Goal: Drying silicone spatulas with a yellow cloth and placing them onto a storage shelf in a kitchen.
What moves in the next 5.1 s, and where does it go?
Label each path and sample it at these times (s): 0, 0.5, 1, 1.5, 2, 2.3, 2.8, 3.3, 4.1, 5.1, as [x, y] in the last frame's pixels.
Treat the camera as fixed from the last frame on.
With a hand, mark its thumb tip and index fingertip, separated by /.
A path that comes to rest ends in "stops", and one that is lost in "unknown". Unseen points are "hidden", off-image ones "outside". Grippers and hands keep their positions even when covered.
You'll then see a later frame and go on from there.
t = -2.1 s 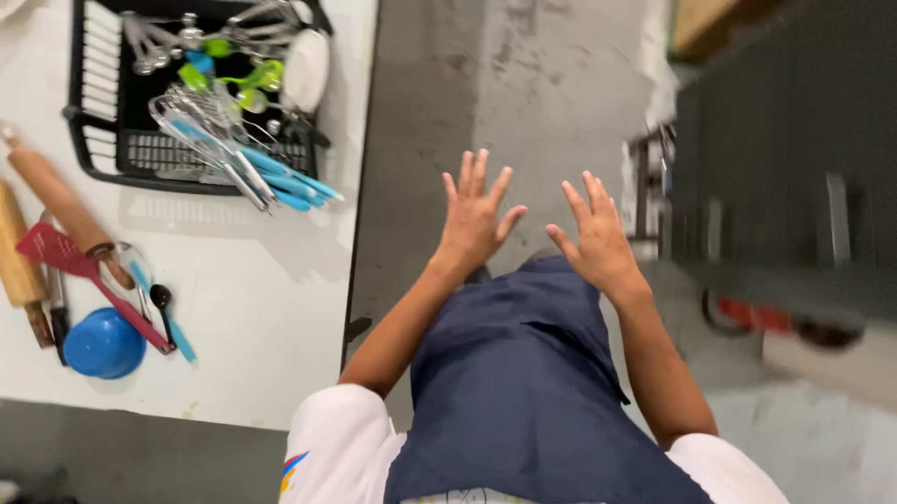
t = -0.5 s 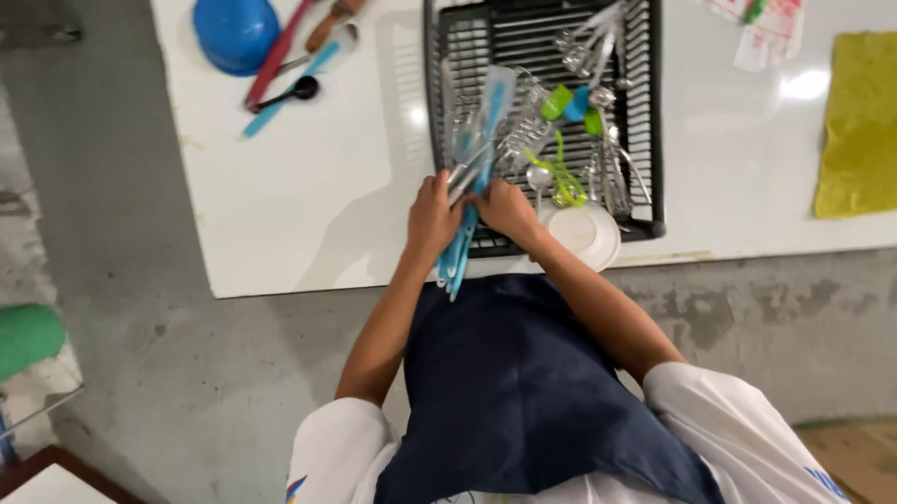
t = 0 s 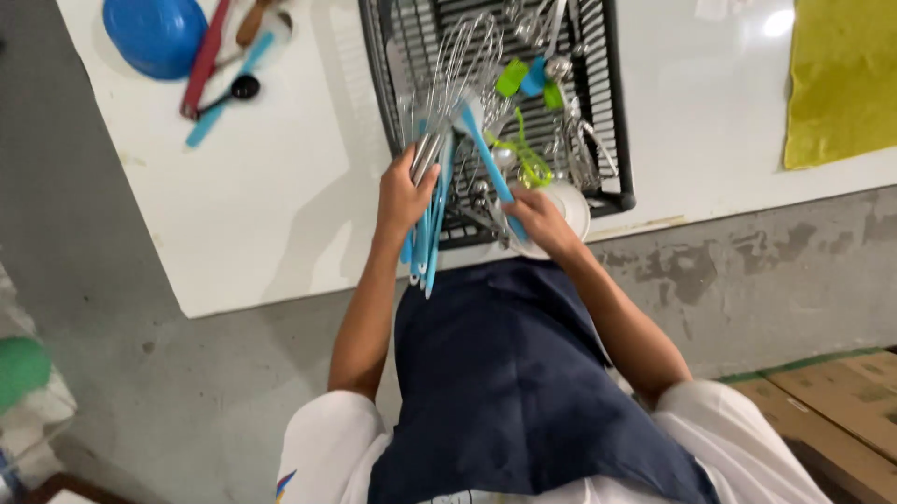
blue silicone spatula with translucent white head: [491, 168] [656, 176] [852, 196] outside outside outside outside outside outside outside
yellow cloth: [848, 77] [848, 77] [848, 77] [848, 77] [815, 55] outside outside outside outside outside
metal wire whisks: [448, 98] [463, 115] stops
left hand: [437, 167]/[425, 152] [595, 168]/[585, 152] [857, 206]/[849, 216] outside outside outside outside outside outside outside
right hand: [507, 206]/[513, 215] [648, 255]/[641, 257] [839, 281]/[838, 261] outside outside outside outside outside outside outside

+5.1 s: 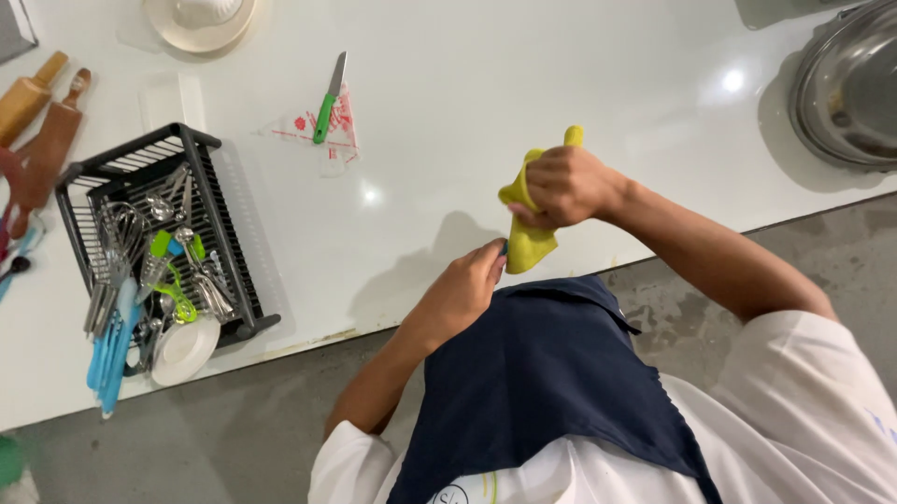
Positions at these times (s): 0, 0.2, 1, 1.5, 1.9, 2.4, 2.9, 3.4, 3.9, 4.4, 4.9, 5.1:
blue silicone spatula with translucent white head: [505, 248] [508, 252] [532, 221] [516, 199] [484, 220] [465, 192] [446, 200] [425, 204] [439, 192] [338, 167] [504, 204] [510, 200]
yellow cloth: [528, 210] [548, 203] [495, 190] [497, 233] [501, 259] [531, 210] [479, 248] [496, 260] [483, 257] [560, 261] [501, 173] [521, 165]
left hand: [505, 261]/[509, 251] [501, 269]/[503, 254] [520, 240]/[532, 241] [455, 200]/[438, 173] [435, 157]/[456, 149] [396, 154]/[405, 130] [424, 179]/[439, 165] [346, 151]/[368, 138] [438, 180]/[462, 189] [310, 143]/[351, 142] [510, 205]/[508, 213] [518, 206]/[511, 208]
right hand: [510, 215]/[546, 206] [554, 152]/[566, 163] [554, 192]/[512, 204] [517, 193]/[496, 180] [517, 231]/[492, 223] [589, 236]/[546, 180] [482, 234]/[479, 215] [529, 264]/[519, 263] [493, 246]/[481, 236] [578, 271]/[558, 261] [526, 194]/[522, 170] [540, 163]/[529, 155]

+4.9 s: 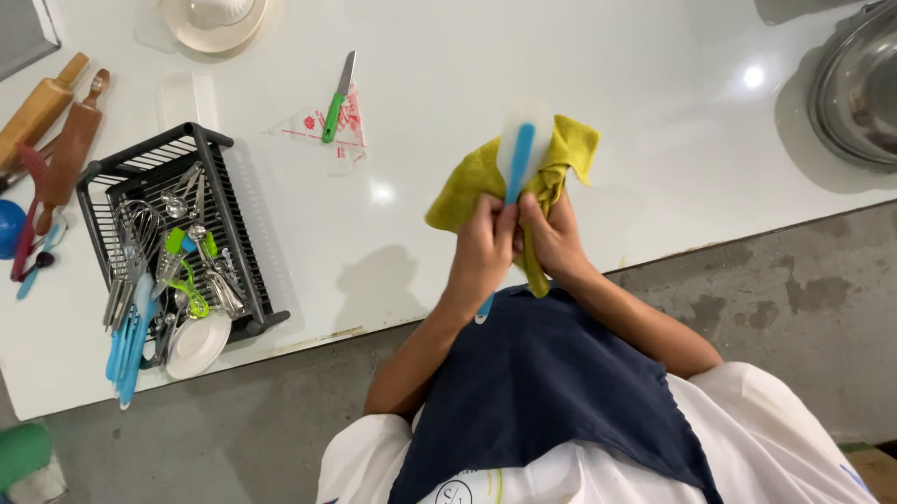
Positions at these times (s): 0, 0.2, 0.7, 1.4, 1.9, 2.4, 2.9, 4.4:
blue silicone spatula with translucent white head: [507, 206] [513, 202] [502, 227] [466, 227] [510, 215] [491, 216] [424, 174] [494, 224]
yellow cloth: [505, 175] [524, 168] [620, 79] [572, 153] [519, 197] [535, 239] [471, 175] [517, 186]
left hand: [513, 207]/[511, 215] [521, 209]/[514, 210] [504, 231]/[492, 247] [474, 236]/[472, 242] [514, 197]/[471, 202] [455, 182]/[455, 166] [442, 179]/[443, 165] [496, 231]/[500, 202]
right hand: [530, 196]/[526, 172] [543, 165]/[533, 157] [681, 89]/[650, 69] [614, 118]/[587, 117] [532, 161]/[499, 185] [521, 223]/[530, 242] [484, 236]/[485, 208] [508, 152]/[529, 151]

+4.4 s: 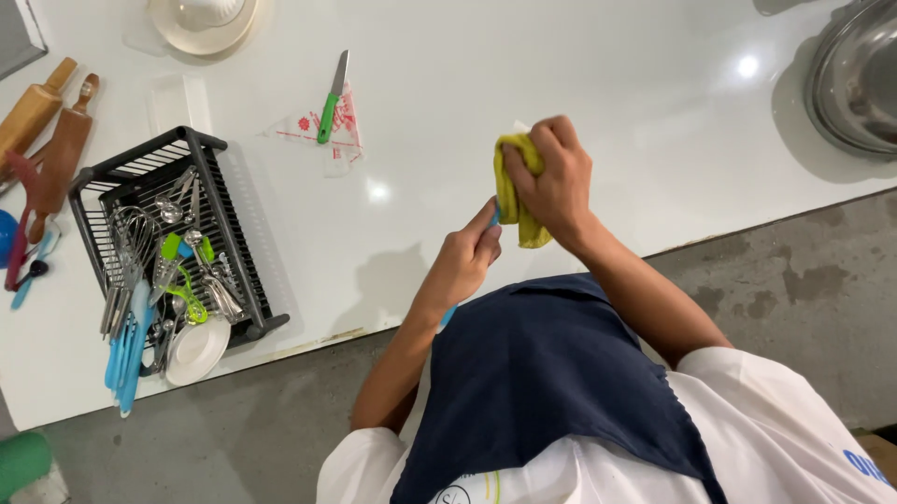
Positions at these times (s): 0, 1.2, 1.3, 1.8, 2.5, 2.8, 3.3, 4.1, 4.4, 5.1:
blue silicone spatula with translucent white head: [495, 221] [490, 247] [475, 244] [440, 215] [465, 193] [456, 185] [327, 139] [430, 198] [447, 232] [363, 313]
yellow cloth: [517, 182] [554, 181] [549, 171] [495, 184] [512, 200] [548, 197] [502, 65] [478, 131] stops
left hand: [497, 228]/[500, 199] [489, 255]/[494, 229] [479, 248]/[485, 227] [460, 205]/[458, 208] [490, 191]/[482, 178] [483, 178]/[473, 168] [360, 110]/[358, 100] [430, 198]/[450, 186] [397, 229]/[397, 210] [302, 367]/[306, 358]
right hand: [508, 149]/[529, 146] [557, 111]/[562, 110] [541, 126]/[549, 124] [509, 254]/[519, 194] [539, 191]/[529, 178] [598, 163]/[591, 155] outside [482, 245]/[472, 226] [484, 254]/[475, 258] [427, 267]/[435, 278]

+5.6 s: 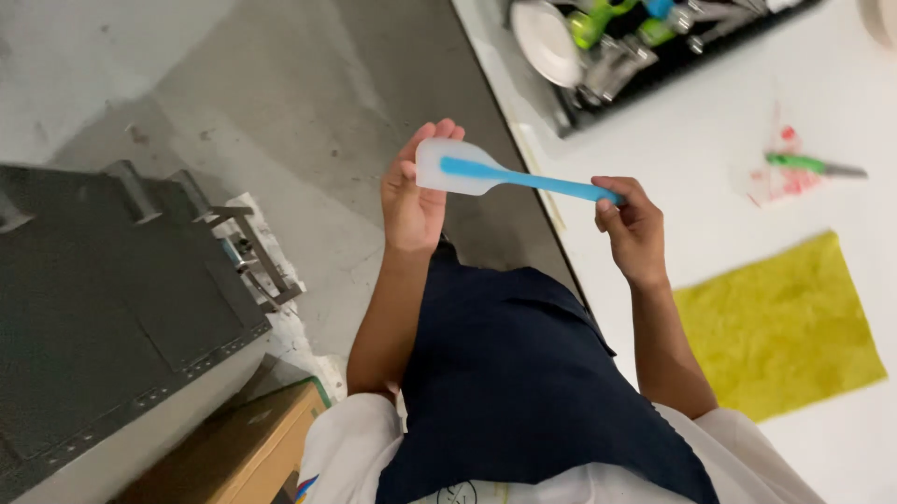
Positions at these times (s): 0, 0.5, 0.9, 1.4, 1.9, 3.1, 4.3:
blue silicone spatula with translucent white head: [521, 179] [334, 34] outside outside outside outside outside
left hand: [408, 164]/[427, 132] [197, 48]/[223, 16] outside outside outside outside outside
right hand: [598, 201]/[594, 183] [430, 39]/[440, 16] outside outside outside outside outside

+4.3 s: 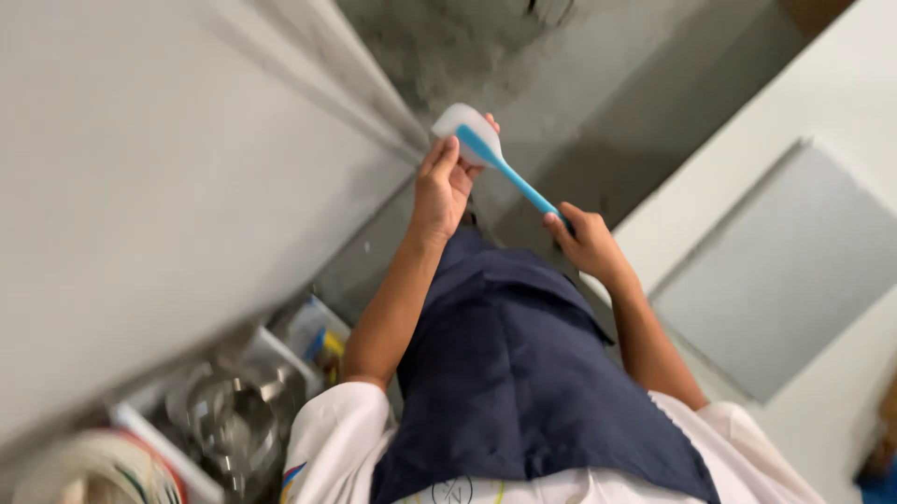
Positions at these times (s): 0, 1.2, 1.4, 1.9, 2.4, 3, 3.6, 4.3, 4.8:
blue silicone spatula with translucent white head: [510, 175] outside outside outside outside outside outside outside outside
left hand: [451, 139]/[473, 121] outside outside outside [22, 73]/[25, 73] outside outside outside outside
right hand: [546, 218]/[553, 227] outside outside outside outside outside outside outside outside

